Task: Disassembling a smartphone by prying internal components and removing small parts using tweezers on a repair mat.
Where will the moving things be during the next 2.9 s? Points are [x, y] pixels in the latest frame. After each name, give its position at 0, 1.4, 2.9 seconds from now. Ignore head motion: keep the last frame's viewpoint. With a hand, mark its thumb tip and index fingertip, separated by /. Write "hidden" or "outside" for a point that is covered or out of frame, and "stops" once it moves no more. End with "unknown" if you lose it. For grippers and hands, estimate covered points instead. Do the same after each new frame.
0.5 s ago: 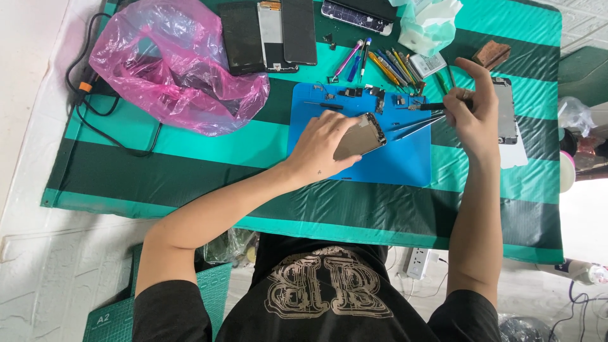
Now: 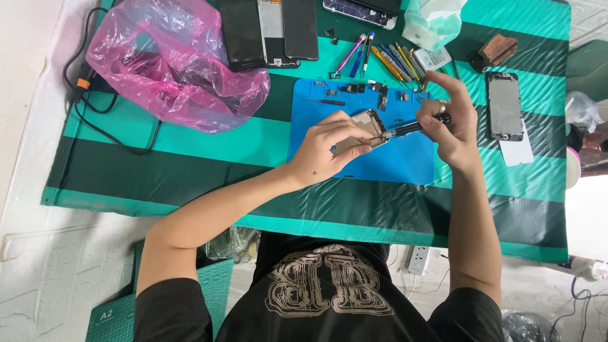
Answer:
left hand: [371, 144]/[376, 138] [368, 139]/[372, 140] [362, 132]/[363, 129]

